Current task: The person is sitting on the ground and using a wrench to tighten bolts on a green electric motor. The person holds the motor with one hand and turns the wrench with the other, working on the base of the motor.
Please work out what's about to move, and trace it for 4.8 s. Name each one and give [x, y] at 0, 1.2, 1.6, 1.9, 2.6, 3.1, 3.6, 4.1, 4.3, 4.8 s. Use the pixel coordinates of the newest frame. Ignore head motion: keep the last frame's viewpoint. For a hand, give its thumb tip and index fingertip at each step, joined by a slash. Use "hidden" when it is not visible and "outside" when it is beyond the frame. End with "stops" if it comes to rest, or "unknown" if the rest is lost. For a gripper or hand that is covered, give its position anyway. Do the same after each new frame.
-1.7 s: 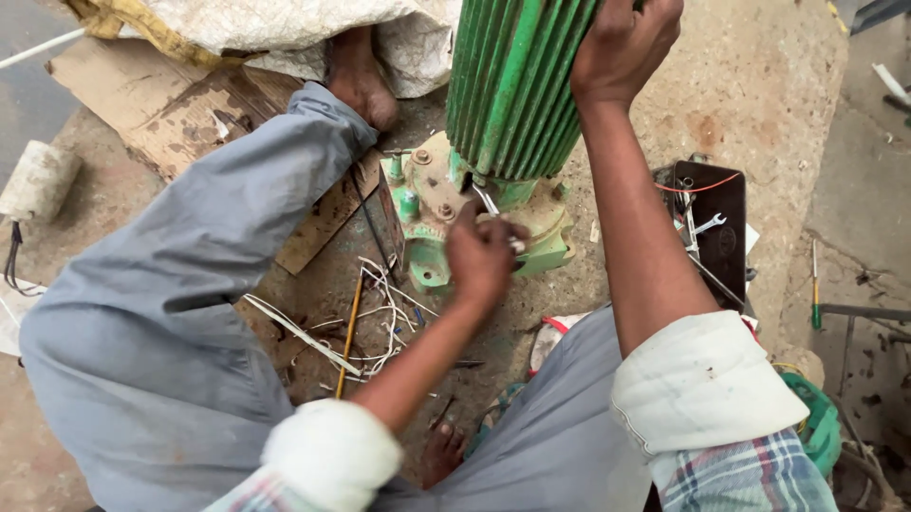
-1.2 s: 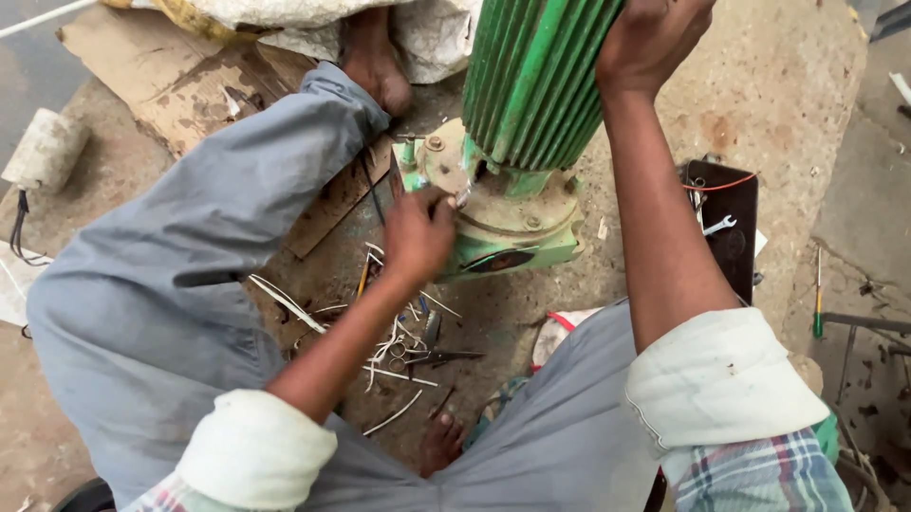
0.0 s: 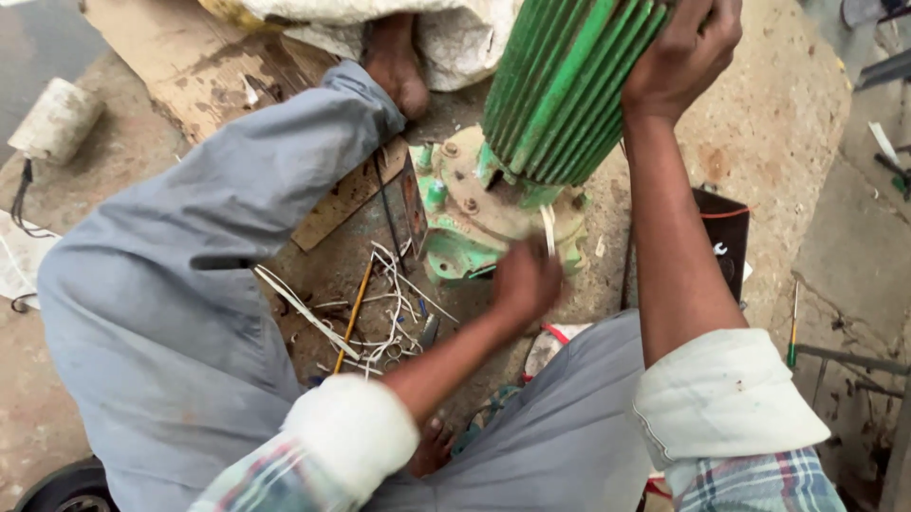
small silver wrench: [548, 232] [525, 206] [495, 208] [484, 188] [496, 203] [521, 203] [554, 259] [463, 191] [462, 190] [481, 209]
left hand: [555, 249]/[548, 249] [542, 206]/[544, 205] [494, 218]/[494, 214] [486, 186]/[492, 203] [491, 206]/[495, 193] [552, 214]/[543, 206] [540, 273]/[540, 265] [446, 205]/[462, 213] [445, 209]/[456, 218] [485, 229]/[497, 225]
right hand: outside/[686, 16] outside/[691, 19] outside/[696, 16] outside/[697, 23] outside/[687, 28] outside outside outside/[677, 18] outside/[673, 12] outside

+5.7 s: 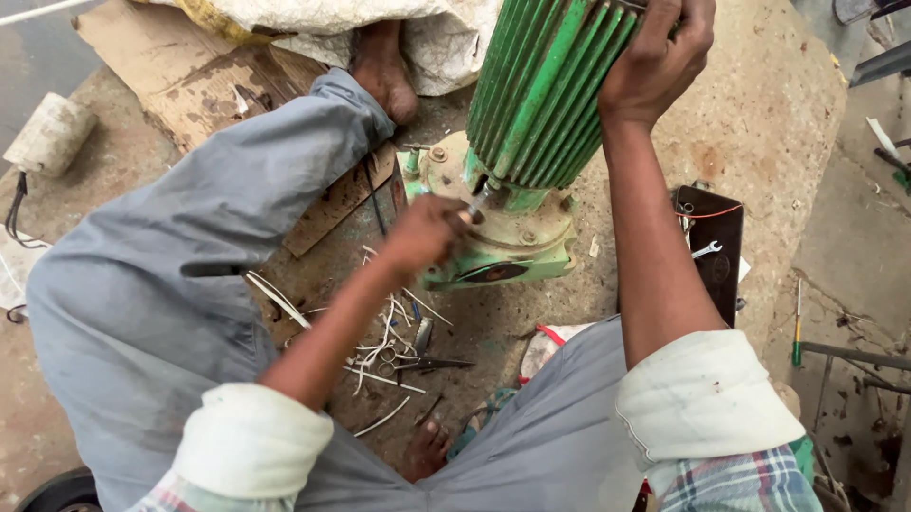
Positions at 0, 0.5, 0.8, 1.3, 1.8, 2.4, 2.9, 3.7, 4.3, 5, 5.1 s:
small silver wrench: [470, 210] [480, 213] [498, 219] [540, 259] [469, 197] [469, 203] [493, 214] [460, 196] stops
left hand: [473, 222]/[484, 221] [484, 223]/[494, 230] [513, 237]/[514, 228] [534, 275]/[530, 269] [457, 207]/[467, 223] [461, 201]/[476, 215] [500, 230]/[509, 236] [449, 201]/[461, 212] [449, 197]/[461, 209] [459, 204]/[472, 217] [456, 201]/[468, 213]
right hand: outside/[656, 7] outside/[660, 27] outside/[663, 13] outside outside/[666, 28] outside/[657, 27] outside/[659, 19] [669, 8]/[649, 2] stops

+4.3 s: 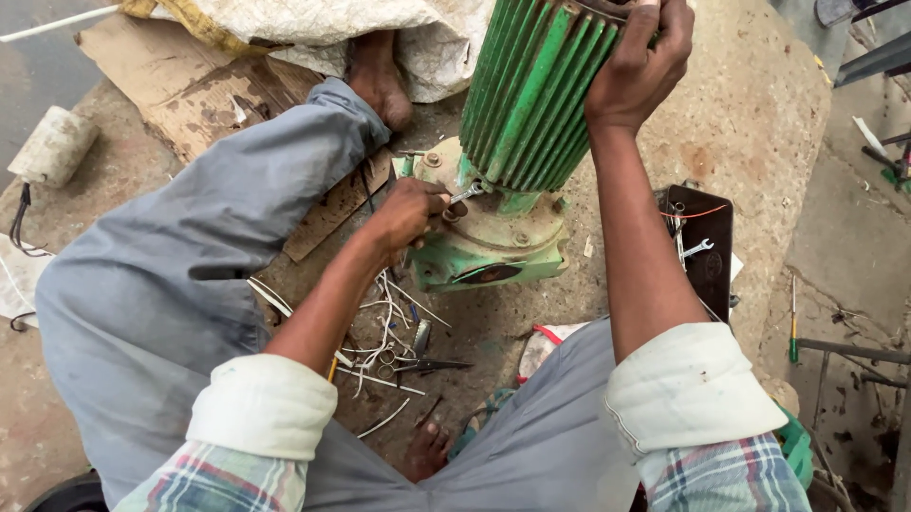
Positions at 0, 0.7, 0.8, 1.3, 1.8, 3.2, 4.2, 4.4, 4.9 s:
small silver wrench: [458, 198] [464, 202] [459, 200] [486, 213] [491, 211] [467, 189] [473, 210] [471, 208] [475, 201]
left hand: [445, 201]/[457, 212] [455, 208]/[468, 220] [452, 205]/[464, 216] [494, 225]/[500, 227] [497, 225]/[492, 198] [459, 197]/[472, 200] [467, 209]/[478, 195] [477, 204]/[487, 188] [403, 61]/[395, 43]

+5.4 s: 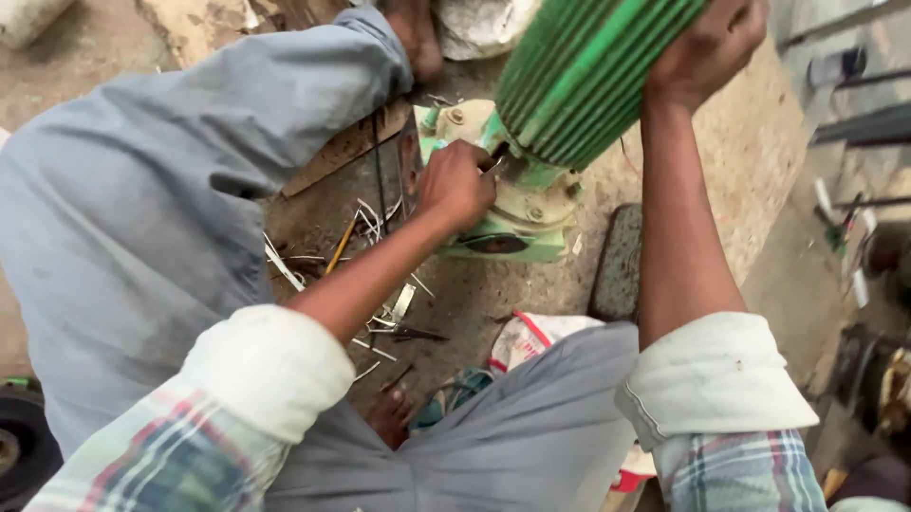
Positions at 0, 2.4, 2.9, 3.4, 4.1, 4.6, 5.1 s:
small silver wrench: [490, 168] [507, 157] [512, 158] [513, 160] [514, 161] [524, 173] [450, 138]
left hand: [480, 181]/[481, 165] [489, 182]/[497, 148] [490, 170]/[504, 161] [508, 174]/[533, 149] [509, 179]/[521, 152] [526, 186]/[512, 147] [459, 168]/[459, 145]

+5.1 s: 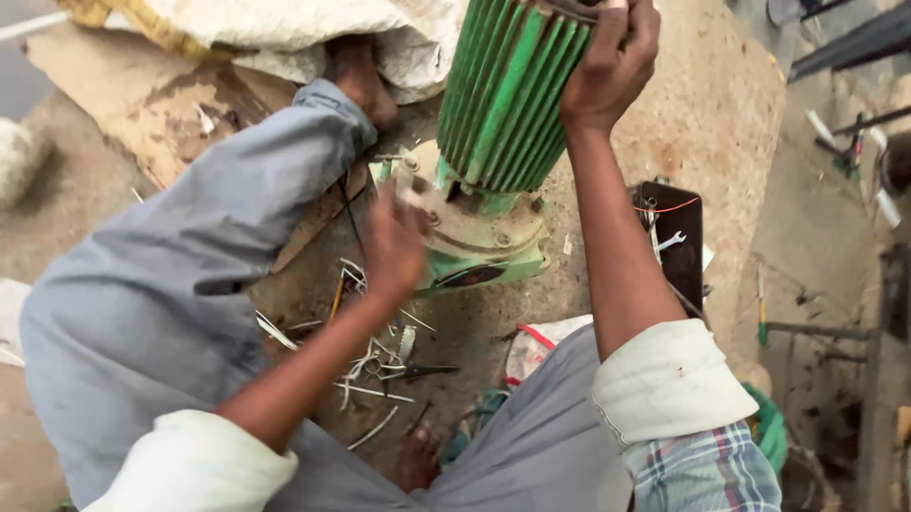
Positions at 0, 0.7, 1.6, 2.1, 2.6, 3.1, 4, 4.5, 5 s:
green electric motor with pump base: [492, 134] [504, 166] [522, 219] [550, 253] [508, 192] [475, 227] [544, 186] [529, 198] [544, 189]
small silver wrench: [403, 178] [442, 70] [464, 147] [486, 213] [489, 98] [427, 125] hidden hidden hidden
left hand: [418, 203]/[415, 182] [445, 94]/[451, 101] [429, 85]/[424, 94] [417, 32]/[418, 52] [508, 103]/[510, 127] [436, 148]/[452, 139] [607, 56]/[598, 48] [566, 75]/[573, 52] [597, 66]/[590, 59]
right hand: [624, 9]/[613, 0] [644, 93]/[631, 61] [578, 147]/[537, 133] [482, 211]/[495, 185] [529, 213]/[551, 192] [562, 236]/[589, 186] [702, 141]/[675, 118] [655, 165]/[680, 144] [662, 150]/[704, 134]

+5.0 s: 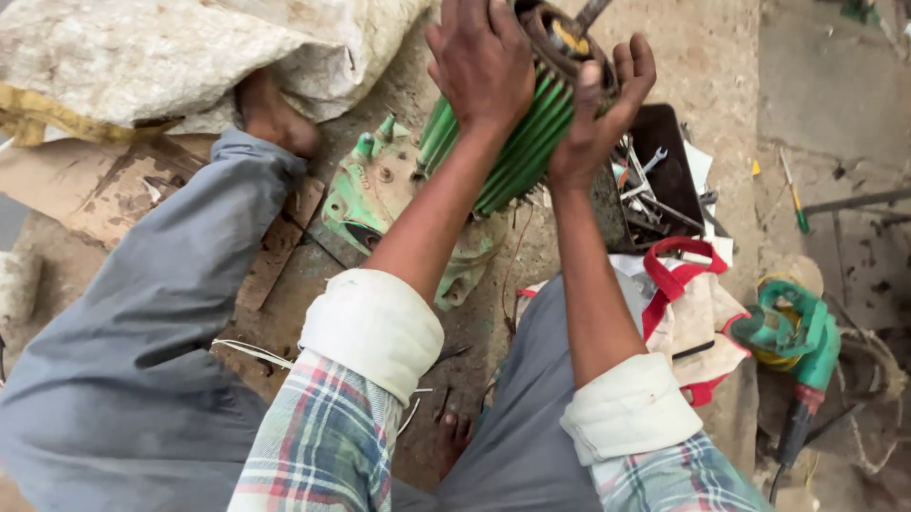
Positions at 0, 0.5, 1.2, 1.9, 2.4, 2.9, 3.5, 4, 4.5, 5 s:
green electric motor with pump base: [491, 154] [478, 154] [484, 139] [474, 128] [456, 148] [462, 143] [473, 135] [474, 142] [472, 146] [462, 152]
small silver wrench: hidden [431, 210] [486, 200] [484, 194] [484, 184] [486, 185] [467, 218] [478, 243] [460, 250] [449, 247]
left hand: [499, 8]/[491, 3] [452, 191]/[457, 196] [480, 215]/[476, 212] [489, 204]/[479, 197] [271, 65]/[266, 63] [372, 138]/[367, 130] [478, 232]/[480, 219] [479, 234]/[476, 213] [466, 241]/[472, 230] [466, 225]/[472, 230]
right hand: [592, 74]/[637, 39] [578, 72]/[609, 49] [587, 58]/[610, 46] [572, 58]/[600, 49] [421, 179]/[458, 159] unknown

